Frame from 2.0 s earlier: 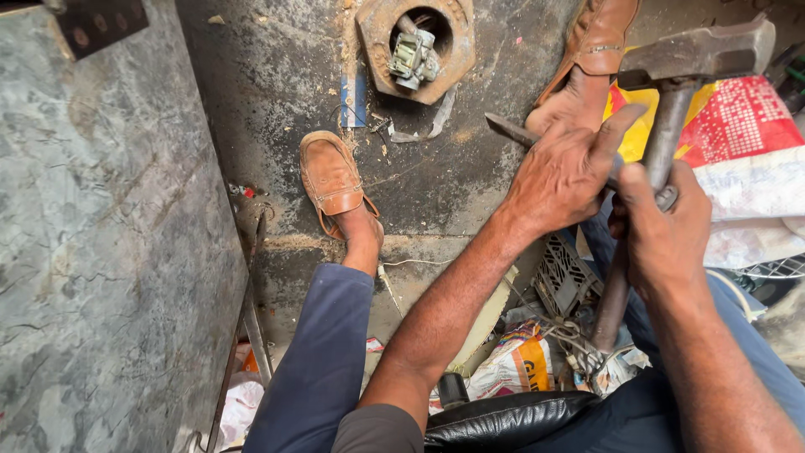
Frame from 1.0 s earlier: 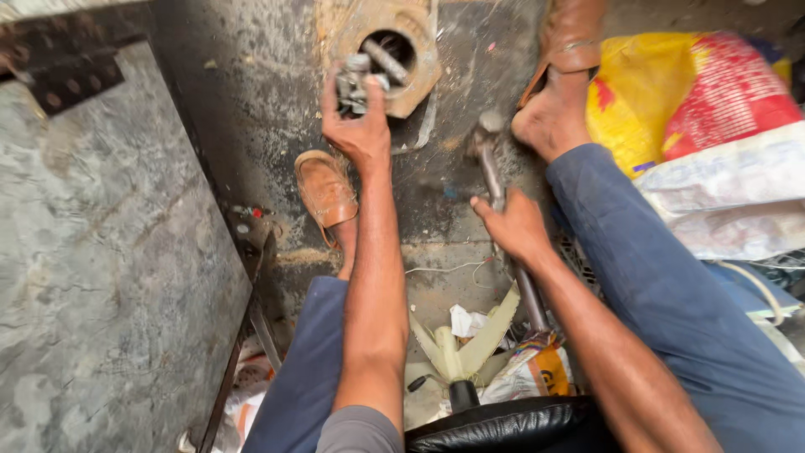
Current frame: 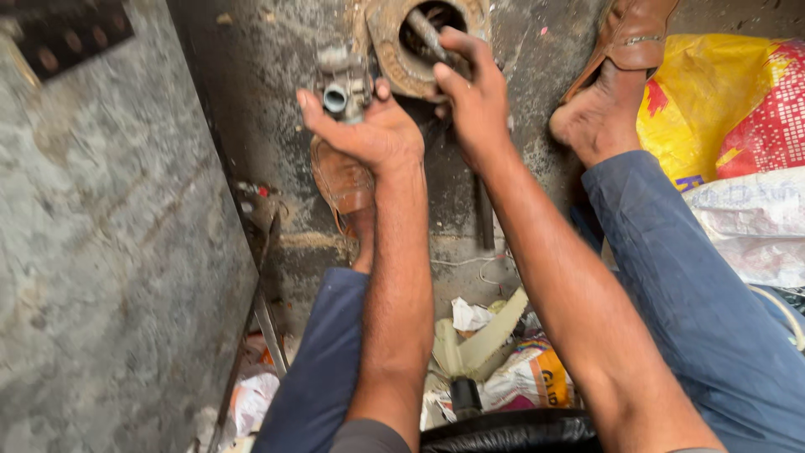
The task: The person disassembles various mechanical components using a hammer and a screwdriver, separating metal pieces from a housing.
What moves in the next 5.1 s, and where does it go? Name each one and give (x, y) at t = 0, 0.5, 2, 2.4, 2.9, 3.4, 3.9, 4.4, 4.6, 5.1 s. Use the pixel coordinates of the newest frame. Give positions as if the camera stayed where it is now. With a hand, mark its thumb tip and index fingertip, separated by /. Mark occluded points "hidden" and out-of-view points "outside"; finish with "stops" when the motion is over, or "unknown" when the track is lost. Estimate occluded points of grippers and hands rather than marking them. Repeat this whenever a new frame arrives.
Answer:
gray metal carburetor: (345, 84) (351, 99) outside outside outside outside outside outside outside outside
left hand: (299, 101)/(319, 72) (309, 117)/(327, 91) unknown
right hand: (443, 69)/(450, 39) (495, 62)/(496, 49) outside outside outside unknown

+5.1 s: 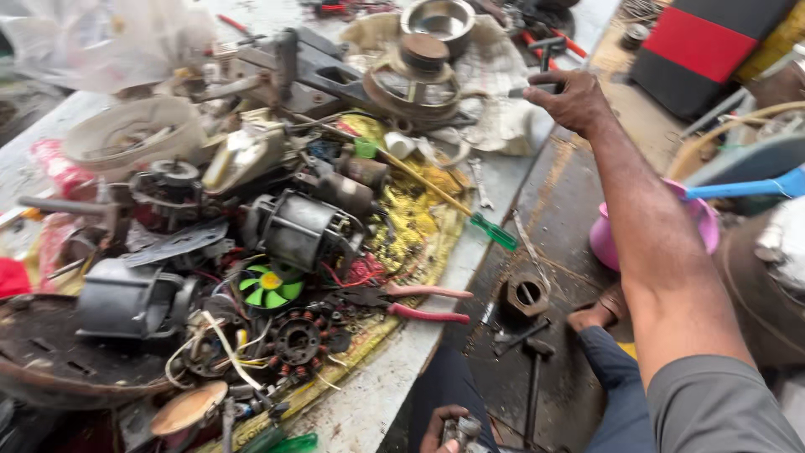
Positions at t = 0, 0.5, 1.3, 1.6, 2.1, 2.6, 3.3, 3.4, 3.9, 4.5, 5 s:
gray metal carburetor: (463, 433) (482, 433) outside outside hidden hidden hidden hidden hidden (534, 420) outside
square metal magnet block with T-handle: (538, 91) (657, 338) outside outside (550, 452) (589, 424) (584, 408) (586, 407) (585, 412) (555, 405) (534, 372)
left hand: (456, 431)/(461, 408) (466, 430)/(475, 405) outside/(525, 452) outside/(500, 451) outside/(510, 446) (544, 423)/(544, 407) (566, 409)/(569, 396) (563, 407)/(565, 395) (566, 409)/(558, 396) (537, 414)/(537, 408) outside
right hand: (529, 96)/(537, 84) (712, 348)/(671, 302) outside/(525, 421) outside/(517, 419) outside/(524, 418) (616, 425)/(567, 388) (602, 405)/(570, 377) (602, 405)/(572, 377) (603, 407)/(571, 381) (571, 401)/(543, 381) (548, 371)/(529, 357)

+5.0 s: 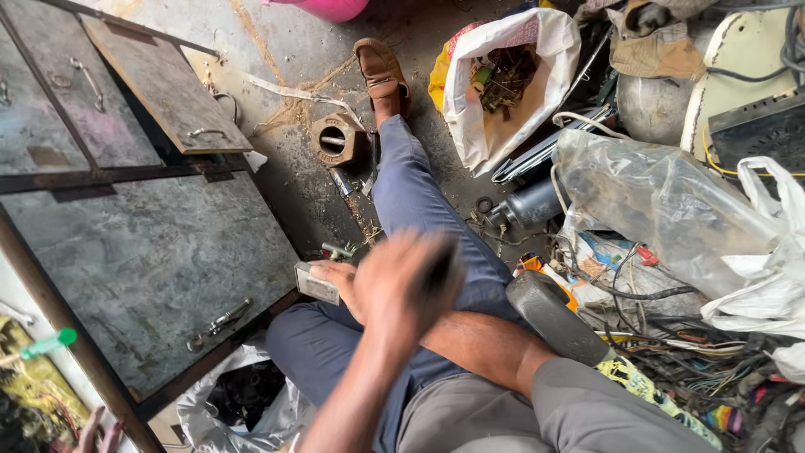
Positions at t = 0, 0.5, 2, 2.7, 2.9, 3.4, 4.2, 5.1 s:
gray metal carburetor: (434, 271) (278, 327) (307, 440) (324, 443) (338, 422) (336, 412) (352, 432) (316, 425)
square metal magnet block with T-handle: (320, 282) (323, 278) outside outside outside outside outside outside
left hand: (457, 258)/(449, 247) (239, 314)/(265, 289) outside/(294, 408) outside/(313, 402) (313, 415)/(326, 403) (317, 405)/(328, 387) (308, 417)/(340, 402) (300, 427)/(295, 404)
right hand: (322, 273)/(313, 267) (317, 271)/(299, 267) outside/(281, 440) outside/(264, 446) outside/(267, 452) outside outside outside

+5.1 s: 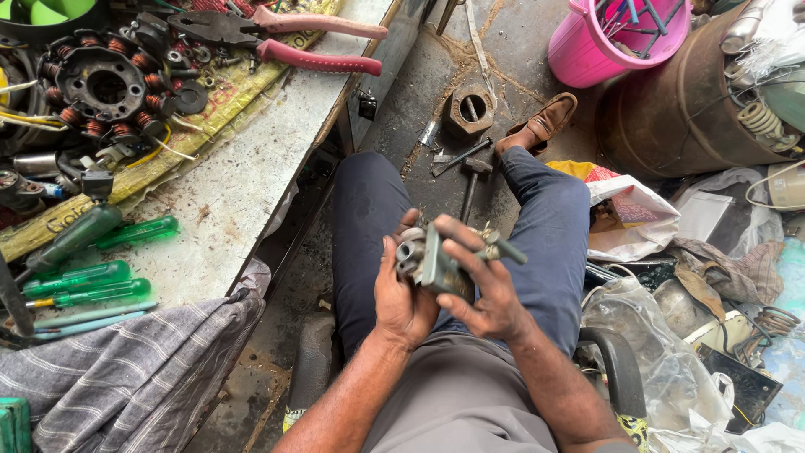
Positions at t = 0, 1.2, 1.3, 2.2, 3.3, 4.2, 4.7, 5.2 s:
gray metal carburetor: (411, 254) (432, 253) (436, 254) (427, 231) (430, 262) (402, 274) (409, 277) (425, 229)
square metal magnet block with T-handle: (445, 263) (471, 247) (475, 244) (462, 264) (500, 190) outside outside outside
left hand: (386, 241)/(414, 218) (399, 248)/(430, 242) (402, 251)/(434, 237) (396, 236)/(420, 230) (412, 246)/(417, 249) (386, 263)/(391, 263) (396, 266)/(400, 267) (411, 232)/(412, 229)
right hand: (435, 303)/(442, 246) (450, 283)/(479, 237) (453, 277)/(487, 230) (444, 295)/(466, 254) (508, 179)/(501, 165) unknown

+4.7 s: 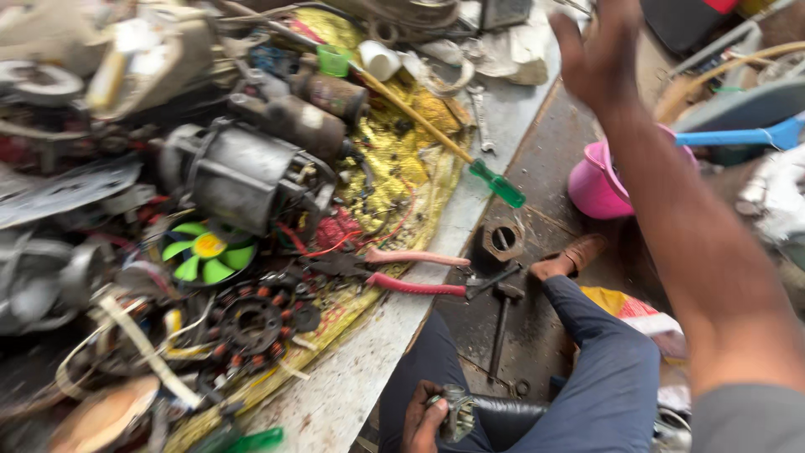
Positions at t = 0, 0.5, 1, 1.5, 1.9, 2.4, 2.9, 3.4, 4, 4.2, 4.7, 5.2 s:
gray metal carburetor: (453, 413) (471, 368) outside (702, 423) (659, 415) hidden hidden hidden hidden hidden hidden hidden
round stator with copper coils: (254, 325) (254, 325) (254, 325) (254, 325) (254, 325) (254, 325) (254, 325) (254, 325) (254, 325) (254, 325) (241, 307) (235, 358)
left hand: (440, 402)/(441, 400) (463, 377)/(460, 370) outside/(432, 425) (438, 420)/(447, 401) outside/(478, 428) outside outside outside/(512, 433) (331, 408)/(309, 396) (315, 362)/(261, 351) (300, 309)/(194, 287) (299, 321)/(166, 345)
right hand: (561, 25)/outside (475, 360)/(459, 336) outside/(571, 424) (697, 449)/(704, 401) (654, 444)/(656, 389) (411, 436)/(395, 356) (547, 394)/(542, 351) (541, 344)/(526, 325) (524, 299)/(508, 291) (521, 299)/(505, 290) (514, 301)/(501, 292) (512, 306)/(499, 295)

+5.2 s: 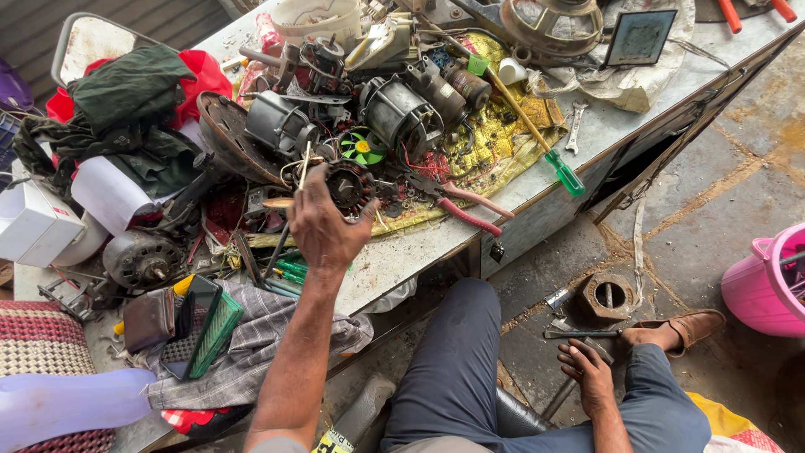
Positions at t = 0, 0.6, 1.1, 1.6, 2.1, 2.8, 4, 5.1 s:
round stator with copper coils: (343, 190) (285, 181) (304, 191) (320, 204) (320, 206) hidden (329, 212) (329, 212)
left hand: (380, 202)/(323, 166) (314, 183)/(267, 163) (348, 202)/(293, 177) (351, 222)/(319, 191) (351, 224)/(325, 187) (352, 203)/(363, 207) (393, 242)/(418, 231) (398, 345)/(389, 339)
right hand: (572, 345)/(568, 335) (570, 346)/(567, 336) (569, 348)/(566, 338) (566, 349)/(565, 339) (561, 351)/(562, 341) (564, 355)/(567, 343) (558, 363)/(564, 351) (559, 368)/(564, 356)

